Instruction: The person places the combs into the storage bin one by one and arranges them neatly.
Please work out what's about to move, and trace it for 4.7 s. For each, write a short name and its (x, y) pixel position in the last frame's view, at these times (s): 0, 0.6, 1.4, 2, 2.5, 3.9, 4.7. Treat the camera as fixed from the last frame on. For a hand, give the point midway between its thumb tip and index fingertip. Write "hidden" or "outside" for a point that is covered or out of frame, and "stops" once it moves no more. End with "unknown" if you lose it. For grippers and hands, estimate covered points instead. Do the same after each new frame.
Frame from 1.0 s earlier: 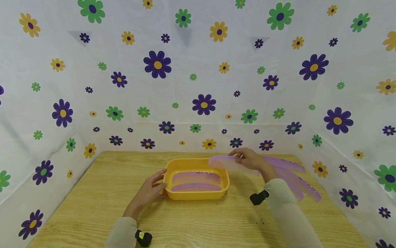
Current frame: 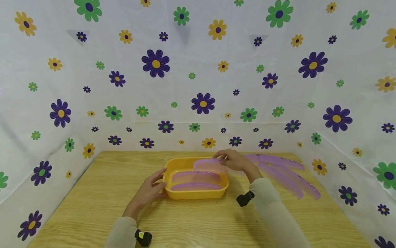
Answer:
purple plastic comb: (217, 165) (210, 169) (203, 170) (199, 172) (197, 174) (195, 179) (195, 185)
right hand: (217, 160) (213, 163) (206, 164) (201, 165) (198, 168) (196, 175) (196, 178)

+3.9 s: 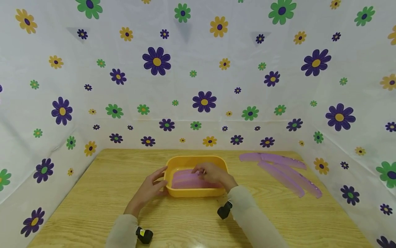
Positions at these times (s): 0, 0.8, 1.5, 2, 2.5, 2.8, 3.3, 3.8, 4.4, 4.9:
right hand: (197, 174) (197, 176) (206, 172) (215, 169) (227, 167) (235, 169) (248, 169) (263, 169) (279, 170) (283, 173)

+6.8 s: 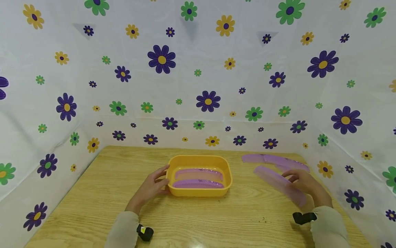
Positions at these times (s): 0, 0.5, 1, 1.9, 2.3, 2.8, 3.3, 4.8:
purple plastic comb: (281, 182) (280, 182) (277, 181) (274, 177) (271, 173) (265, 168) (258, 163) (237, 157)
right hand: (283, 178) (281, 178) (277, 177) (275, 173) (273, 169) (265, 164) (258, 159) (239, 151)

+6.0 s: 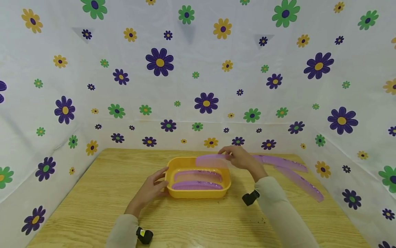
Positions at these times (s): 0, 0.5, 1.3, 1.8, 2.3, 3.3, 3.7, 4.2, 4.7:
purple plastic comb: (220, 161) (216, 162) (209, 164) (202, 166) (200, 167) (198, 169) (197, 169) stops
right hand: (223, 155) (221, 156) (213, 157) (207, 159) (203, 160) (202, 161) stops

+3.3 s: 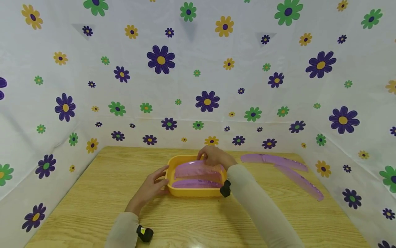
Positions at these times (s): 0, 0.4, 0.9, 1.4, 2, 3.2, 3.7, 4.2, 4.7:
right hand: (203, 160) (203, 160) (202, 162) (204, 162) (203, 164) (205, 165) (213, 164) (221, 163) (230, 165)

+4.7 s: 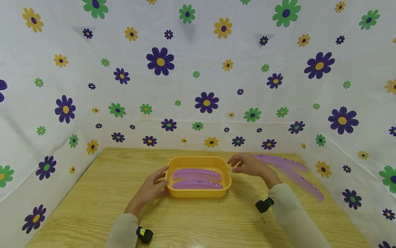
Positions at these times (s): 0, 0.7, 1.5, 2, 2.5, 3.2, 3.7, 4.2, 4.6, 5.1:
right hand: (230, 166) (238, 166) (245, 167) (246, 170) (248, 169) (257, 168) (264, 169) (272, 169) (278, 170) (285, 171)

